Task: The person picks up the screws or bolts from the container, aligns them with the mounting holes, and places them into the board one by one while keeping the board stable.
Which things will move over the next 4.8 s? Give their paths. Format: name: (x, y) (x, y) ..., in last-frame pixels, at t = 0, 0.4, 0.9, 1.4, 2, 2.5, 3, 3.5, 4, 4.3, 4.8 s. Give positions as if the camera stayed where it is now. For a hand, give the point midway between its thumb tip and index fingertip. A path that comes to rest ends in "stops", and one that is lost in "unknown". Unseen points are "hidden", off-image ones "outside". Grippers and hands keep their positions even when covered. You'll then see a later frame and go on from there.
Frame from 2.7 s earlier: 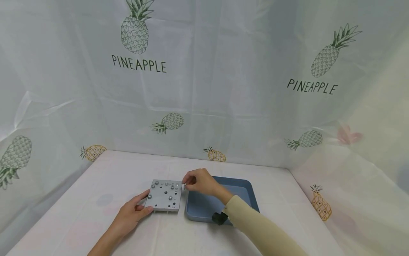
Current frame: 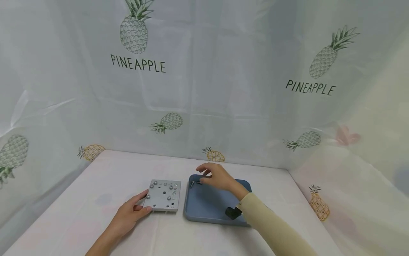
silver bolt: (198, 183) (198, 183) (198, 183) (201, 186) (204, 191) (198, 192) (196, 192) (191, 194) (183, 196) (179, 196) (175, 198)
right hand: (198, 178) (202, 182) (201, 187) (203, 191) (207, 194) (201, 193) (196, 196) (189, 198) (182, 199) (179, 200) (175, 200)

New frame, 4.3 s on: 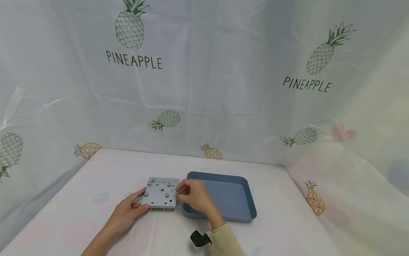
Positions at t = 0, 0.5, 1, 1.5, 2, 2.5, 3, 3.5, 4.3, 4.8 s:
silver bolt: (177, 193) (174, 195) (171, 198) stops
right hand: (177, 197) (173, 198) (170, 200) (170, 202) (170, 202) (169, 203) (170, 202) (174, 195) (194, 181) (191, 184)

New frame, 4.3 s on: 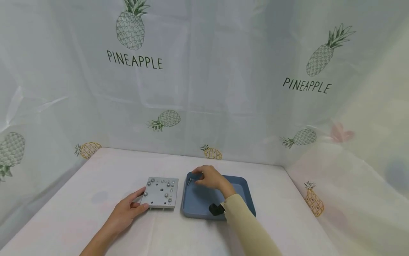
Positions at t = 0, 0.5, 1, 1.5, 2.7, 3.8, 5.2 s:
silver bolt: (189, 181) (190, 180) (193, 186) (194, 187) (191, 181) (170, 182) (161, 188)
right hand: (194, 181) (191, 184) (194, 188) (197, 188) (192, 184) (171, 185) (160, 189)

